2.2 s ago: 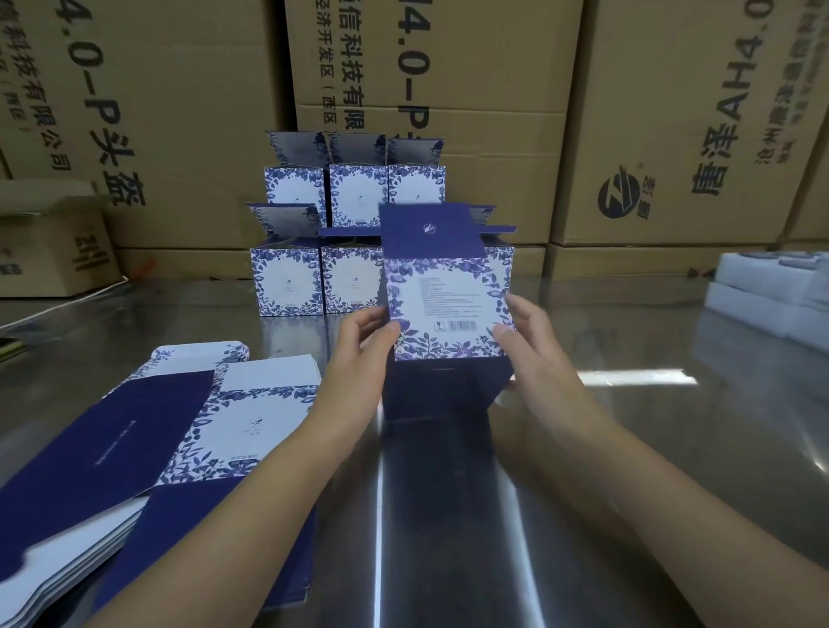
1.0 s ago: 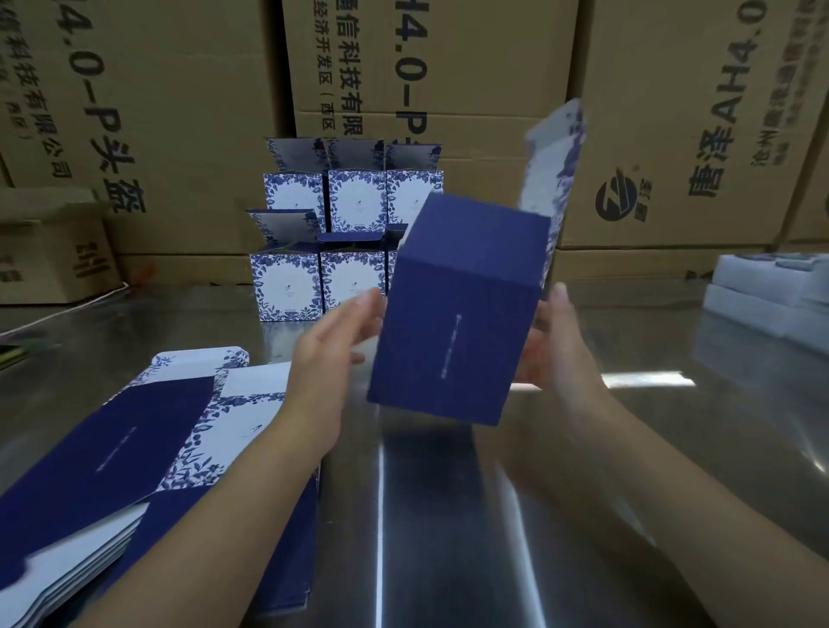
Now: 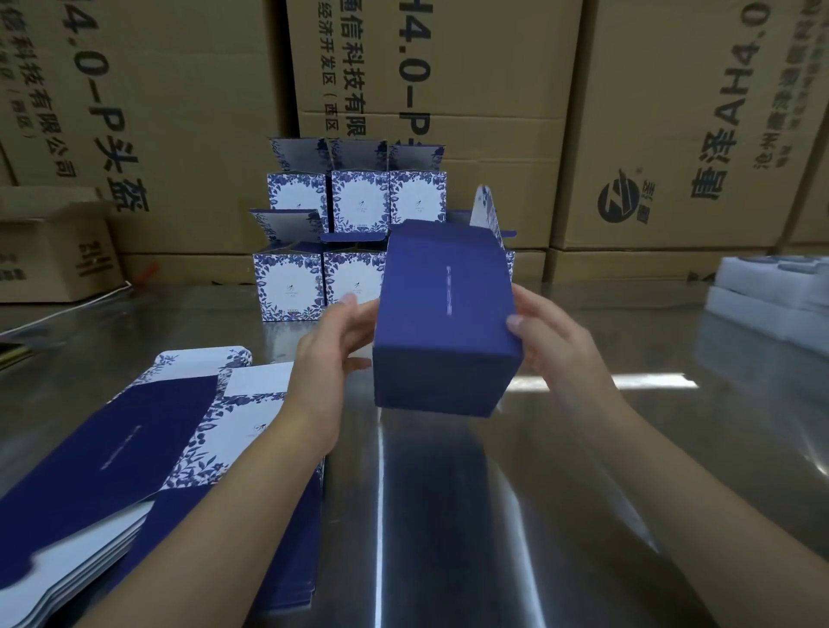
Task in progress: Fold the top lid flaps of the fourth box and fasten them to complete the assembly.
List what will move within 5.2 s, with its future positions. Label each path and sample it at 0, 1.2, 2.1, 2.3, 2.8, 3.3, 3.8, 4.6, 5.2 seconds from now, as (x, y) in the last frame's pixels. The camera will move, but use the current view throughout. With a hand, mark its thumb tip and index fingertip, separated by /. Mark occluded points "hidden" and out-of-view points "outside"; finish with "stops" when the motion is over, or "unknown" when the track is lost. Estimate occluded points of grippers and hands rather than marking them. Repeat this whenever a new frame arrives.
blue and white floral gift box: (447, 321) (437, 369) (445, 375) (445, 374) (446, 377) (453, 375) (449, 378) (454, 380) (475, 401)
left hand: (352, 296)/(399, 307) (406, 339)/(400, 290) (423, 350)/(430, 343) (424, 347)/(428, 344) (429, 348)/(429, 355) (420, 346)/(416, 353) (401, 337)/(407, 350) (387, 328)/(388, 291) (371, 332)/(406, 293)
right hand: (509, 323)/(490, 289) (474, 352)/(457, 313) (454, 347)/(444, 344) (458, 346)/(448, 345) (451, 346)/(445, 348) (469, 339)/(462, 341) (491, 343)/(468, 340) (537, 333)/(497, 337) (542, 290)/(498, 316)

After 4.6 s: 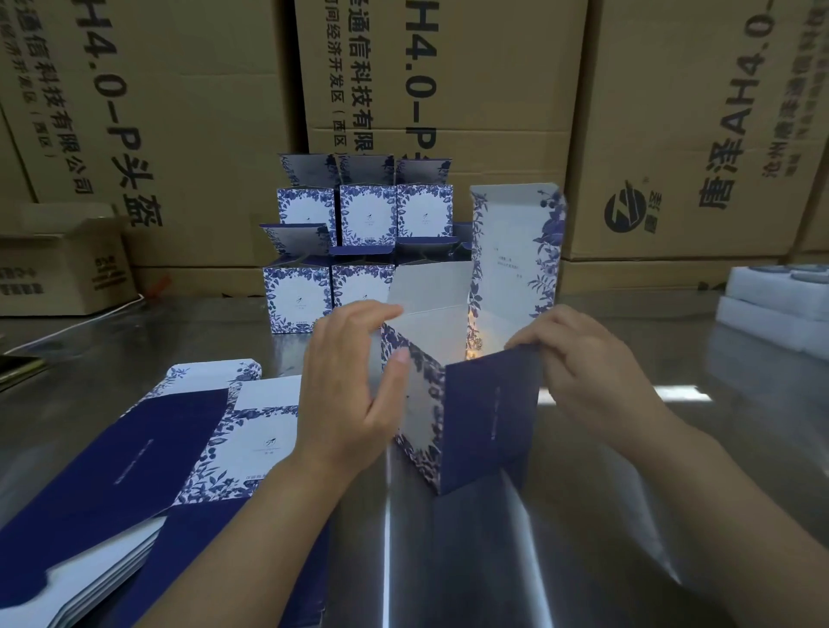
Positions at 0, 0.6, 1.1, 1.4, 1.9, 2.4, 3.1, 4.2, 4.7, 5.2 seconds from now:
blue and white floral gift box: (464, 395) (485, 417) (495, 407) (473, 411) (450, 395) (472, 394) (480, 393) (460, 401) (452, 398) (462, 412)
left hand: (397, 344)/(398, 307) (381, 348)/(415, 309) (413, 369)/(440, 340) (440, 371)/(445, 353) (395, 348)/(403, 328) (427, 352)/(432, 355) (432, 354)/(434, 359) (380, 345)/(392, 341) (372, 341)/(388, 338) (360, 316)/(390, 326)
right hand: (546, 347)/(506, 351) (551, 304)/(507, 331) (574, 291)/(535, 298) (493, 340)/(489, 358) (493, 355)/(487, 360) (484, 359)/(469, 351) (475, 359)/(469, 359) (478, 363)/(472, 333) (472, 363)/(467, 347) (547, 304)/(511, 312)

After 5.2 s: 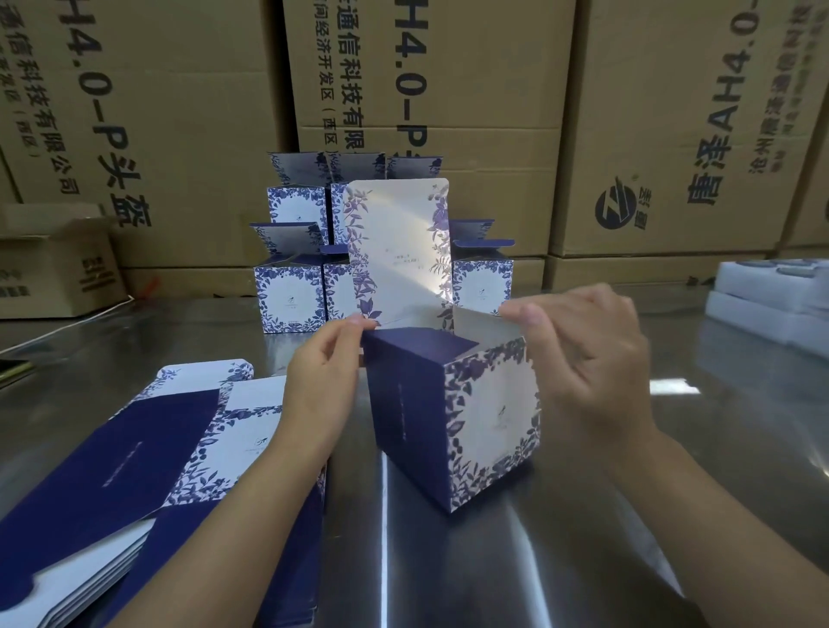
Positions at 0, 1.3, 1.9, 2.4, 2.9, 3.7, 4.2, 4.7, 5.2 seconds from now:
blue and white floral gift box: (452, 408) (448, 444) (451, 439) (453, 422) (450, 408) stops
left hand: (350, 314)/(380, 324) (374, 325)/(377, 330) (372, 337)/(382, 335) (374, 326)/(378, 330) (394, 324)/(401, 323) (431, 355)/(429, 348) (450, 379)/(450, 334) (443, 367)/(451, 336) (443, 371)/(448, 335)
right hand: (535, 300)/(500, 308) (493, 335)/(475, 328) (493, 335)/(472, 329) (497, 333)/(482, 337) (501, 314)/(482, 340) (462, 380)/(456, 351) (457, 381)/(447, 345) (452, 372)/(449, 344) (456, 378)/(450, 343)

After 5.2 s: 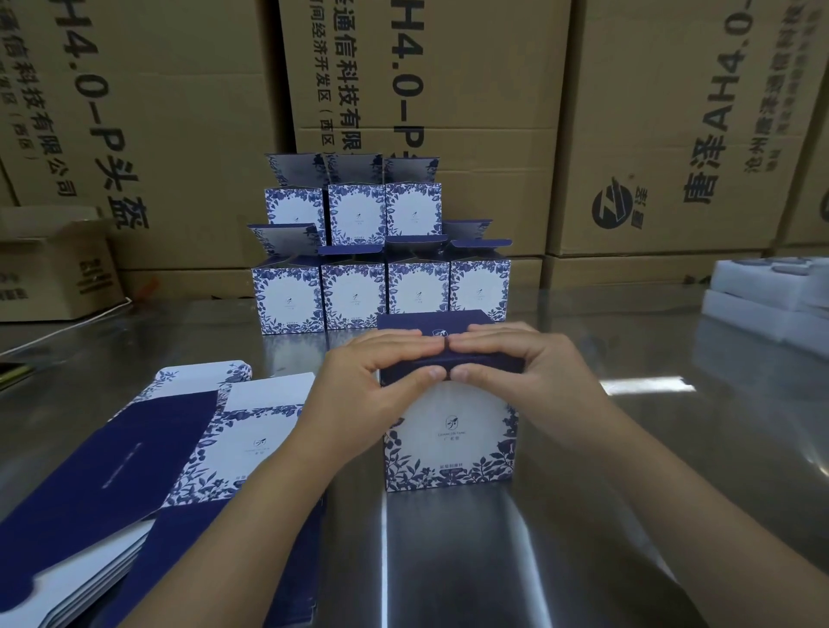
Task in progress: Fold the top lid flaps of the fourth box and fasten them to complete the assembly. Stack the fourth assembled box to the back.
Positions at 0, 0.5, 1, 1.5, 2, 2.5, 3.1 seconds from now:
blue and white floral gift box: (448, 403) (446, 398) (441, 388) (438, 378) (474, 293) (494, 147) (474, 212)
left hand: (440, 371)/(445, 334) (432, 368)/(436, 338) (406, 355)/(419, 334) (397, 352)/(416, 327) (442, 284)/(444, 255) (450, 165)/(463, 128) (442, 239)/(456, 208)
right hand: (453, 377)/(447, 342) (465, 368)/(461, 342) (482, 357)/(474, 332) (477, 356)/(466, 328) (514, 286)/(504, 255) (521, 148)/(524, 136) (475, 241)/(487, 218)

